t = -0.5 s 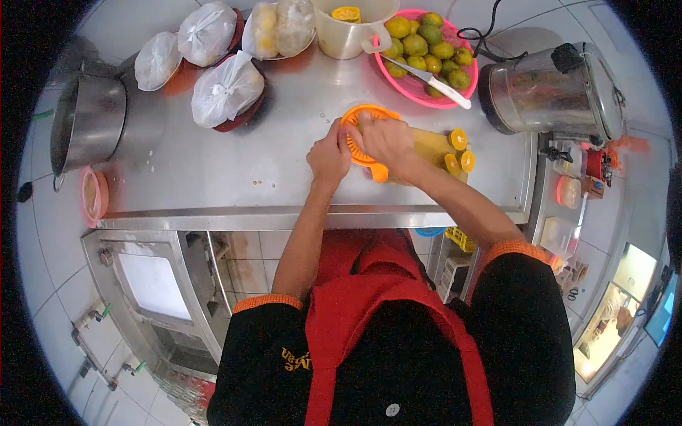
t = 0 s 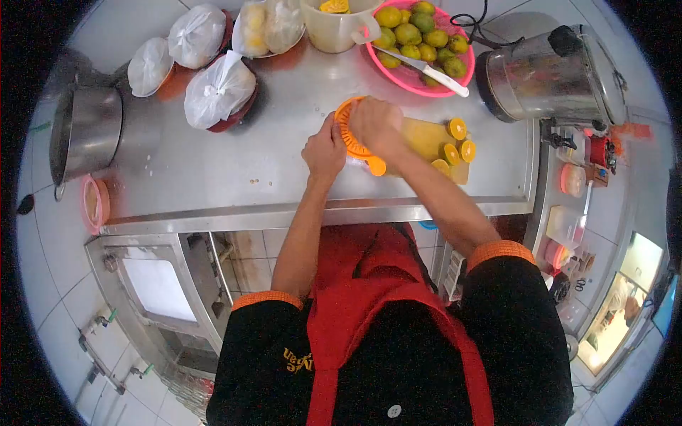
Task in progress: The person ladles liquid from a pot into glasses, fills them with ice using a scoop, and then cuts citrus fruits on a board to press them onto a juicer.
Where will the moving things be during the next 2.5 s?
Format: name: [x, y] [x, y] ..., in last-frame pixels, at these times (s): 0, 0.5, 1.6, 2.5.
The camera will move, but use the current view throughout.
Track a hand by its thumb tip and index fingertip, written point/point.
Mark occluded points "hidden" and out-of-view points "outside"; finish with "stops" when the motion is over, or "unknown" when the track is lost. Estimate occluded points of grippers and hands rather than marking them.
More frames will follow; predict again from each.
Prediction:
green-skinned orange half: [440, 167] [440, 167] [402, 146] hidden
right hand: [352, 110]/[367, 109] [361, 122]/[371, 117] [396, 158]/[402, 133] [353, 119]/[365, 117]

